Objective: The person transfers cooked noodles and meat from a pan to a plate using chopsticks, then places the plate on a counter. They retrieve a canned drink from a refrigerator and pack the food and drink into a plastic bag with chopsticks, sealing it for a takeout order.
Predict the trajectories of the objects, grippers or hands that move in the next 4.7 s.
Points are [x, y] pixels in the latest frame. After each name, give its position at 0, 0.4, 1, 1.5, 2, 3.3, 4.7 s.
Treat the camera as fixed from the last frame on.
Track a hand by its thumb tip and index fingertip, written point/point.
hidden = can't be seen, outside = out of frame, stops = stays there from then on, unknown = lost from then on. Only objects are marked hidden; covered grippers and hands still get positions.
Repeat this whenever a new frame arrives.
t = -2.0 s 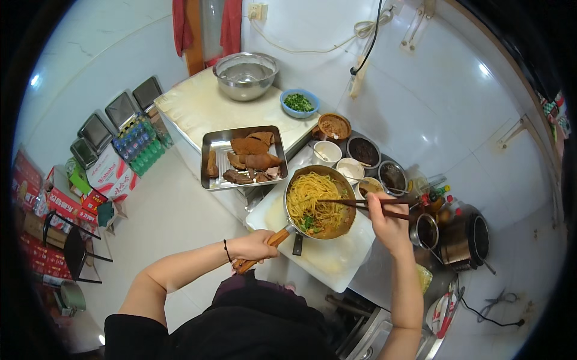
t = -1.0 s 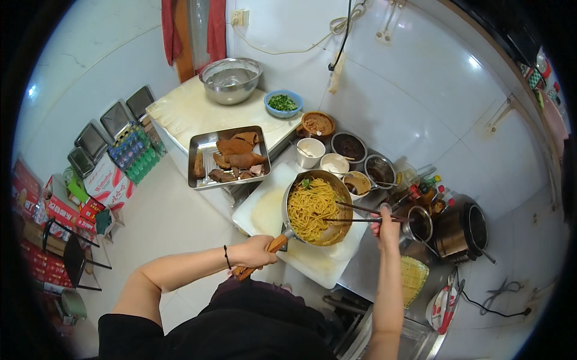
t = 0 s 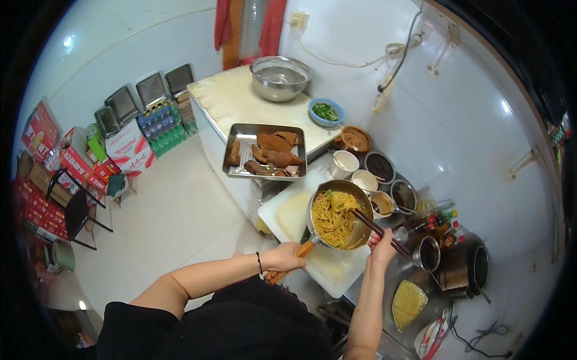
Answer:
metal saucepan with wooden handle: [341, 215] [323, 195] [300, 177] [277, 168] [239, 156] [215, 135] [224, 143]
pair of dark wooden chopsticks: [380, 232] [335, 216] [339, 194] [315, 192] [338, 164] [306, 180] [307, 181]
yellow noodles: [334, 217] [315, 200] [295, 182] [273, 175] [237, 163] [214, 144] [220, 151]
small slices of cooked meat: [292, 169] [292, 169] [292, 169] [292, 169] [292, 169] [281, 169] [230, 142]
left hand: [306, 264]/[302, 262] [299, 253]/[295, 253] [281, 238]/[276, 237] [262, 233]/[259, 230] [231, 222]/[227, 221] [203, 194]/[199, 195] [208, 200]/[204, 200]
right hand: [389, 227]/[380, 231] [330, 213]/[336, 217] [336, 193]/[336, 199] [319, 189]/[320, 199] [355, 159]/[343, 164] [311, 173]/[306, 184] [310, 175]/[306, 180]

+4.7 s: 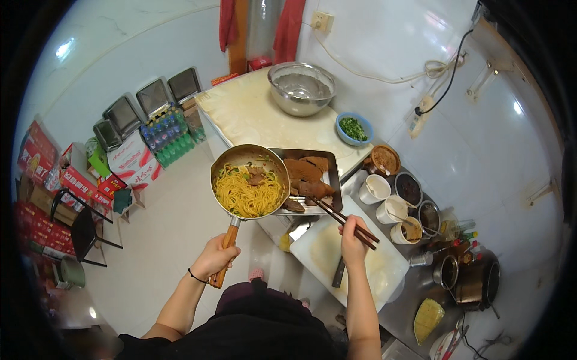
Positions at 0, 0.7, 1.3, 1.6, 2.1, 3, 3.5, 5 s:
metal saucepan with wooden handle: [251, 182] [248, 182] [247, 179] [277, 190] [344, 226] [402, 272] [416, 275] [385, 219]
pair of dark wooden chopsticks: [347, 223] [332, 211] [352, 221] [341, 208] [391, 248] [424, 283] [458, 290] [371, 287]
yellow noodles: [247, 192] [247, 193] [244, 190] [273, 200] [336, 235] [395, 277] [414, 279] [380, 224]
small slices of cooked meat: [256, 176] [252, 176] [250, 172] [283, 183] [353, 219] [412, 269] [430, 284] [403, 230]
left hand: [239, 250]/[234, 249] [239, 250]/[234, 250] [237, 250]/[232, 250] [254, 258]/[248, 255] [297, 281]/[293, 276] [351, 308]/[347, 302] [363, 309]/[360, 307] [320, 242]/[317, 237]
right hand: [351, 218]/[345, 221] [342, 206]/[340, 212] [354, 213]/[348, 216] [341, 203]/[337, 201] [393, 245]/[389, 249] [429, 278]/[419, 283] [469, 285]/[458, 288] [380, 287]/[371, 290]

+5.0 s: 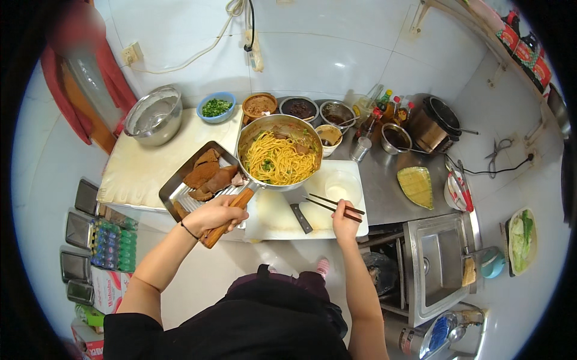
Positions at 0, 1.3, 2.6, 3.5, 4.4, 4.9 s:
metal saucepan with wooden handle: [279, 152] [295, 177] [350, 169] [333, 160] [305, 162] [314, 161]
pair of dark wooden chopsticks: [334, 207] [348, 185] [377, 180] [384, 170] [378, 189] [363, 180]
yellow noodles: [279, 159] [290, 180] [349, 172] [356, 161] [346, 183] [355, 196]
small slices of cooked meat: [300, 147] [312, 176] hidden hidden hidden hidden
left hand: [247, 217]/[242, 215] [252, 233]/[249, 229] [319, 221]/[312, 221] [318, 213]/[309, 213] [298, 219]/[287, 218] [300, 220]/[290, 217]
right hand: [341, 201]/[337, 210] [360, 173]/[351, 179] [379, 174]/[374, 177] [386, 164]/[381, 168] [381, 183]/[376, 186] [363, 173]/[361, 181]

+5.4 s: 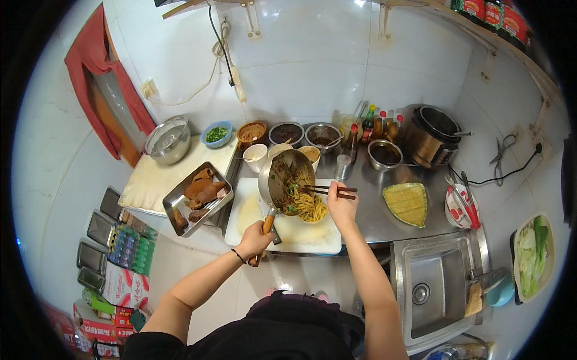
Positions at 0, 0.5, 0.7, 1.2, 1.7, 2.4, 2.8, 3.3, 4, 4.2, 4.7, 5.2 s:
pair of dark wooden chopsticks: [328, 191] [320, 206] [321, 207] [319, 205] [323, 189] [303, 203] [304, 197] [317, 193] [316, 228] [319, 215] [319, 212] [332, 201]
left hand: [272, 235]/[265, 234] [277, 233]/[272, 231] [278, 230]/[273, 228] [278, 232]/[273, 227] [279, 235]/[276, 231] [277, 236]/[273, 235] [279, 239]/[274, 237] [274, 240]/[270, 238] [282, 243]/[277, 240] stops
right hand: [334, 182]/[332, 189] [320, 202]/[321, 203] [320, 200]/[320, 205] [319, 197]/[320, 201] [322, 188]/[323, 191] [304, 198]/[306, 200] [302, 191]/[302, 193] [316, 194]/[318, 195] [314, 219]/[313, 222] [320, 212]/[319, 215] [316, 206]/[316, 211] [335, 194]/[333, 200]

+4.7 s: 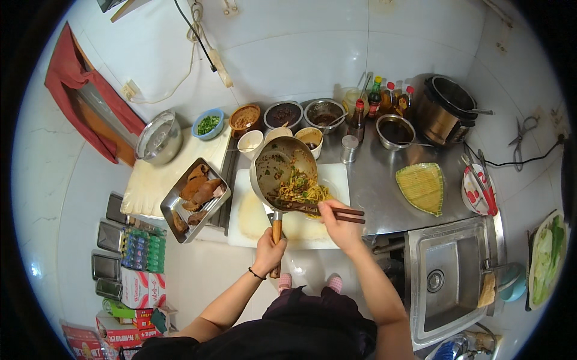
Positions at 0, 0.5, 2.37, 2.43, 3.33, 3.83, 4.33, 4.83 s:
metal saucepan with wooden handle: [284, 174] [287, 177] [290, 175] [291, 175] [285, 175] [286, 174] [296, 174] [304, 175]
pair of dark wooden chopsticks: [325, 211] [339, 195] [344, 199] [342, 200] [348, 210] [339, 207] [342, 217] [339, 204]
right hand: [320, 206]/[321, 210] [342, 188]/[340, 193] [351, 197]/[349, 199] [345, 195]/[342, 197] [352, 203]/[350, 207] [342, 202]/[341, 203] [335, 206]/[330, 209] [344, 199]/[342, 202]

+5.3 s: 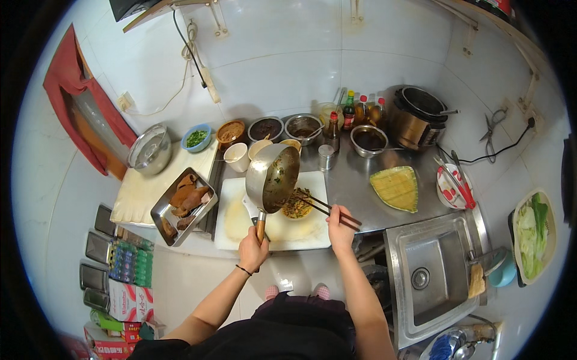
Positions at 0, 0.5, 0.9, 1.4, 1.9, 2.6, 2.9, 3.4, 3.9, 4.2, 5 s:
metal saucepan with wooden handle: [273, 178] [274, 178] [271, 177] [263, 180] [263, 179] [262, 177] [260, 174] [264, 176] [266, 179] [271, 182] [273, 185]
pair of dark wooden chopsticks: [329, 210] [314, 221] [303, 217] [282, 227] [264, 215] [276, 221] [289, 220] [290, 231] [288, 210] [287, 212] [284, 218]
left hand: [264, 238]/[258, 233] [261, 234]/[255, 230] [254, 235]/[250, 231] [246, 236]/[243, 235] [245, 238]/[242, 236] [242, 238]/[239, 233] [241, 235]/[239, 230] [242, 235]/[240, 230] [244, 239]/[241, 235] [247, 243]/[244, 240] [246, 244]/[243, 240]
right hand: [333, 207]/[330, 210] [316, 223]/[317, 219] [303, 220]/[305, 216] [275, 215]/[276, 213] [263, 211]/[263, 208] [271, 214]/[272, 214] [288, 215]/[288, 216] [287, 225]/[288, 226] [288, 209]/[288, 207] [287, 206]/[287, 204] [284, 219]/[285, 211]

